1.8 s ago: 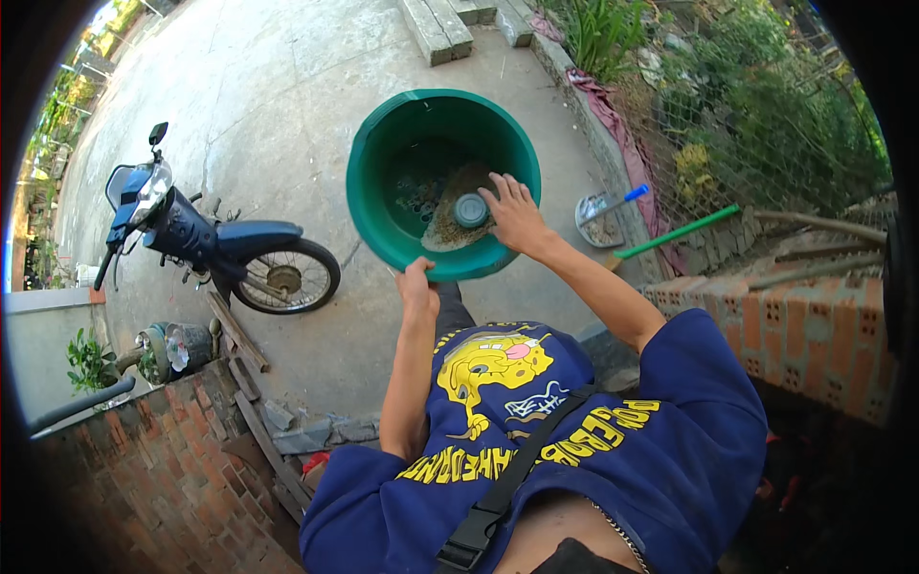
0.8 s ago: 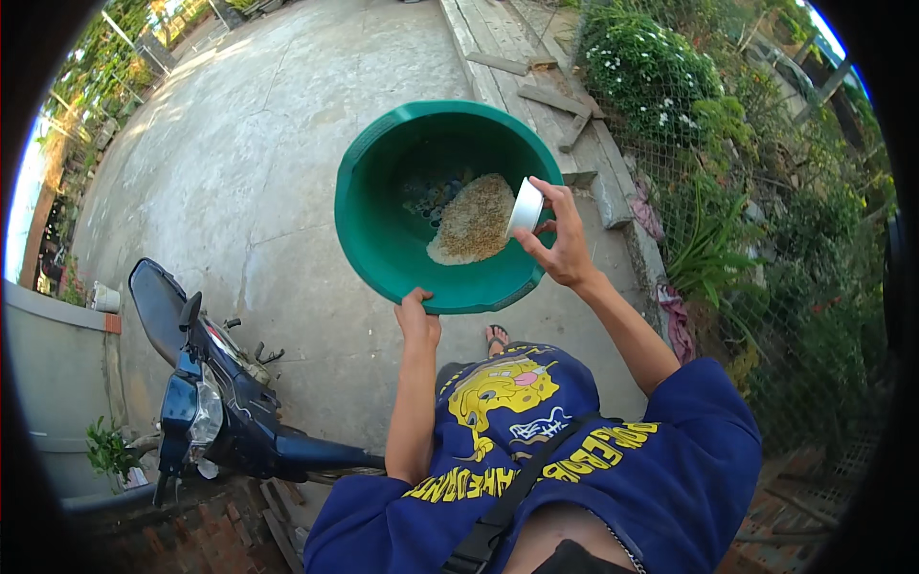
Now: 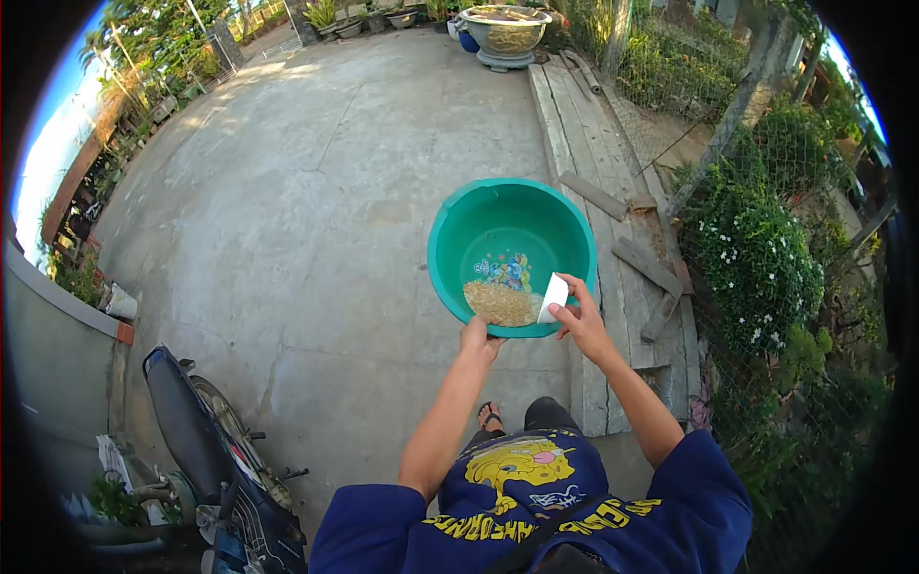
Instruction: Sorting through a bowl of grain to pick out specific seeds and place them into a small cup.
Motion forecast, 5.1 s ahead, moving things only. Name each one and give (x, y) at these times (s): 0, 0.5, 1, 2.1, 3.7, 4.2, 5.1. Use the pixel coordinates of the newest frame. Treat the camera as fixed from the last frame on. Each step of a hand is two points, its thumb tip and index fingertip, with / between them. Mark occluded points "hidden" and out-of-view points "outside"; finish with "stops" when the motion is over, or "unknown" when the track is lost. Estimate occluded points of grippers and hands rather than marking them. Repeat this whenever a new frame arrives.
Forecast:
green plastic basin: (511, 258) (514, 152) (527, 123) (530, 89) (560, 85) (563, 94) (561, 79)
small white cup: (553, 298) (568, 166) (534, 111) (555, 60) (554, 72) (578, 79) (549, 83)
left hand: (492, 327)/(486, 312) (507, 199)/(503, 195) (515, 146)/(519, 150) (519, 94)/(521, 99) (543, 87)/(542, 89) (547, 96)/(546, 99) (551, 74)/(548, 78)
right hand: (547, 311)/(556, 278) (564, 170)/(576, 156) (536, 108)/(539, 106) (566, 57)/(551, 61) (557, 64)/(556, 74) (579, 74)/(581, 81) (553, 79)/(555, 86)

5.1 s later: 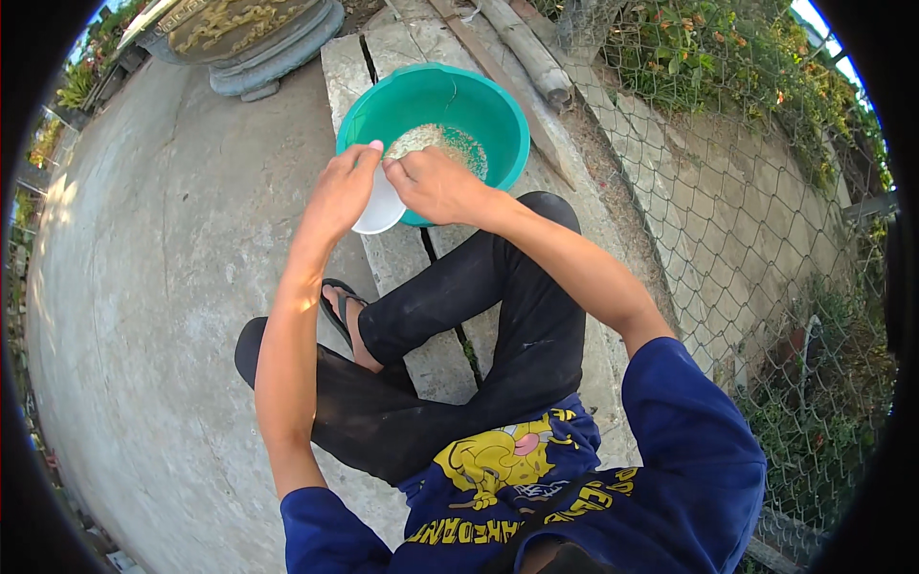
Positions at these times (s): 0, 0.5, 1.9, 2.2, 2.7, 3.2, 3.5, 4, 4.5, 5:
green plastic basin: (432, 143) (430, 158) (409, 299) stops
small white cup: (378, 201) (299, 193) (296, 189) (326, 241) (288, 294) (318, 258) (333, 270) (356, 277) (335, 299) (325, 281)
left hand: (370, 140)/(366, 149) (297, 135)/(304, 150) (254, 169)/(275, 160) (287, 222)/(309, 214) (238, 279)/(259, 260) (274, 237)/(296, 226) (285, 253)/(309, 243) (313, 249)/(337, 251) (286, 264)/(316, 266) (258, 264)/(270, 247)
right hand: (388, 169)/(411, 191) (419, 245)/(411, 230) (431, 356)/(428, 331) (397, 312)/(353, 298) (379, 333)/(370, 349) (390, 322)/(362, 321) (398, 352)/(389, 347) (415, 356)/(406, 357) (420, 311)/(400, 307) (424, 302)/(409, 284)

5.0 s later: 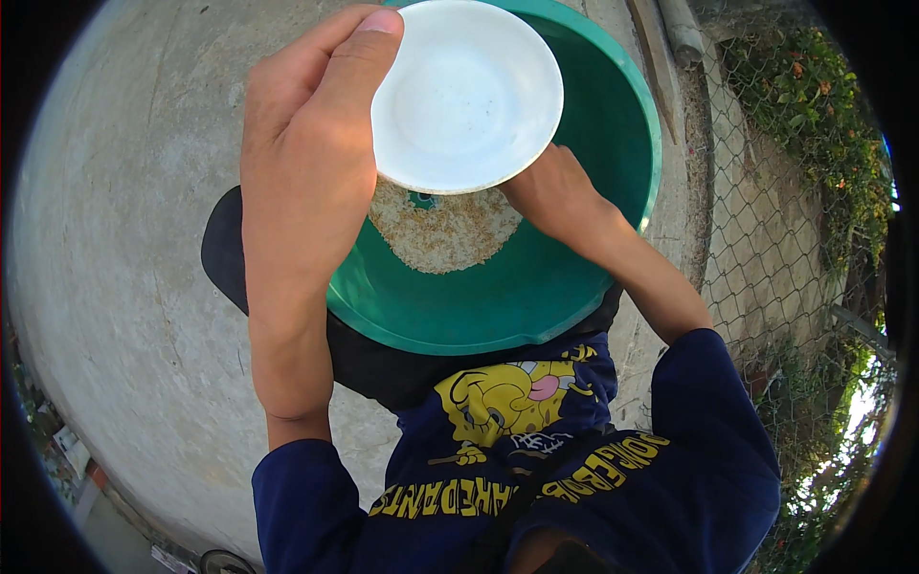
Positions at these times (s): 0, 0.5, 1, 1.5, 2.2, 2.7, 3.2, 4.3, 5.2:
green plastic basin: (481, 172) (481, 172) (481, 172) (481, 172) (481, 172) (467, 202) (465, 193) stops
small white cup: (462, 96) (471, 95) (479, 96) (549, 167) (453, 193) (444, 190) (414, 197) (406, 187) (406, 187)
pinch of brown seeds: hidden hidden (564, 201) (555, 175) (457, 208) (457, 197) (417, 201) stops
left hand: (362, 19)/(371, 18) (404, 21)/(399, 28) (420, 27)/(430, 23) (512, 115)/(528, 114) (441, 127)/(440, 131) (428, 147)/(434, 143) (417, 164)/(429, 162) (502, 248)/(528, 247) (495, 253)/(516, 244)
right hand: (505, 183)/(492, 155) (475, 242)/(464, 236) (563, 215)/(553, 194) (619, 175)/(598, 147) (575, 102)/(588, 45) (575, 99)/(569, 48) (500, 258)/(489, 217) (512, 300)/(520, 283) (531, 301)/(521, 288)

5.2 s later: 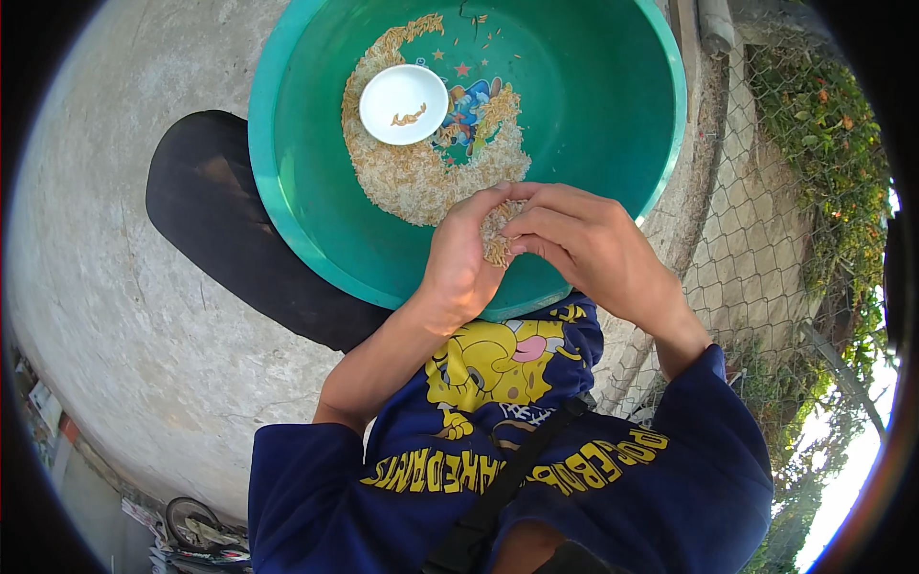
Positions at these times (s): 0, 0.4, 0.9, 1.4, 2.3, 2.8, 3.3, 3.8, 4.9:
green plastic basin: (468, 122) (468, 122) (468, 122) (468, 122) (463, 111) (444, 82) (416, 70) stops
handful of mixed grain: (498, 234) (506, 241) (507, 233) (506, 231) (500, 231) (495, 228) (462, 190) (448, 191) (464, 196)
left hand: (495, 189)/(518, 184) (494, 191)/(526, 186) (500, 191)/(536, 189) (499, 191)/(533, 191) (496, 189)/(537, 193) (484, 174)/(532, 174) (439, 137)/(491, 131) (417, 147)/(471, 130) (443, 149)/(491, 142)
right hand: (532, 248)/(524, 231) (512, 219)/(508, 205) (445, 89)/(431, 71) (448, 97)/(431, 84) (617, 30)/(638, 19) (604, 0)/(621, 5) (609, 48)/outside (486, 206)/(477, 171) (512, 68)/(494, 65)

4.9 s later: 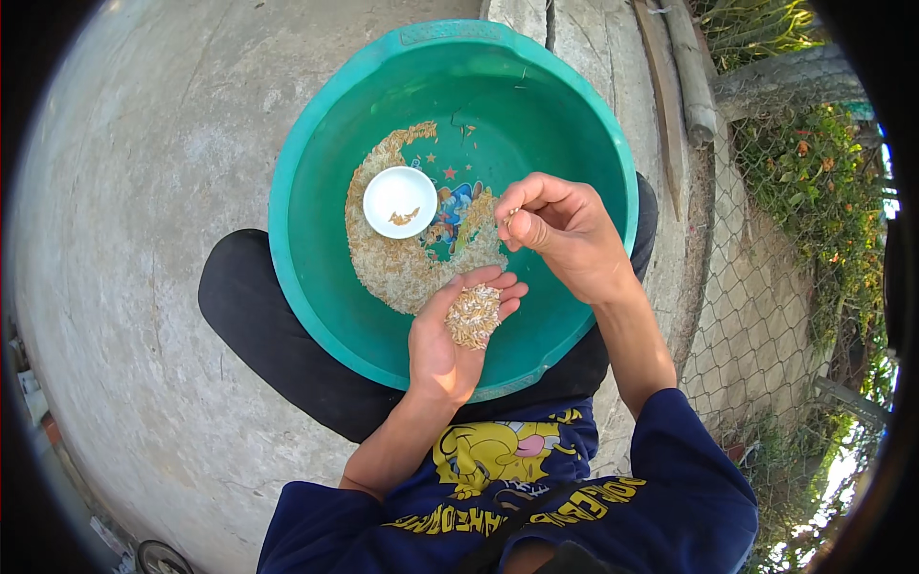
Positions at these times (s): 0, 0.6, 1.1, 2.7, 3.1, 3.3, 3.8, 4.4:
green plastic basin: (454, 210) (454, 210) (454, 210) (454, 210) (454, 210) (454, 210) (423, 203) (421, 211)
small white cup: (399, 202) (399, 202) (399, 202) (444, 254) (415, 220) (389, 185) (390, 193) (390, 193)
handful of mixed grain: (472, 316) (473, 314) (477, 317) (465, 321) (467, 322) (465, 321) (470, 330) (426, 312)
pinch of brown seeds: (404, 217) (404, 217) (404, 217) (439, 262) (420, 237) (384, 201) (393, 210) (393, 210)
left hand: (456, 276)/(496, 269) (453, 278)/(493, 269) (456, 279)/(497, 271) (445, 283)/(487, 272) (448, 283)/(490, 274) (447, 282)/(488, 273) (446, 288)/(494, 280) (402, 276)/(442, 258)
right hand: (509, 221)/(497, 215) (428, 184)/(427, 178) (432, 178)/(428, 173) (441, 206)/(441, 200) (431, 192)/(426, 184) (418, 158)/(410, 140) (417, 56)/(381, 6) (376, 67)/(328, 36)

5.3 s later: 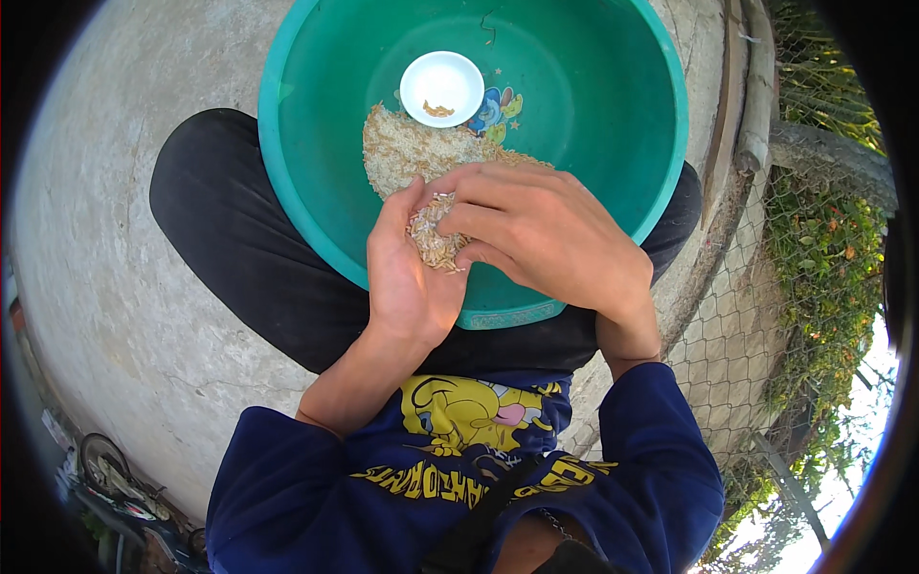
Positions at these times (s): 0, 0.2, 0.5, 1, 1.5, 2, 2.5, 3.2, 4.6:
handful of mixed grain: (437, 232) (440, 234) (452, 232) (468, 241) (471, 243) (472, 244) (472, 244) (439, 221) (439, 225)
left hand: (413, 182)/(453, 173) (418, 185)/(452, 177) (432, 181)/(490, 175) (453, 193)/(503, 192) (456, 193)/(508, 191) unknown
right hand: (479, 243)/(458, 220) (487, 237)/(475, 222) (494, 112)/(479, 98) (523, 12)/(510, 14) (505, 4)/(493, 3) outside (498, 1)/(502, 1) (515, 238)/(477, 196) (463, 170)/(450, 173)

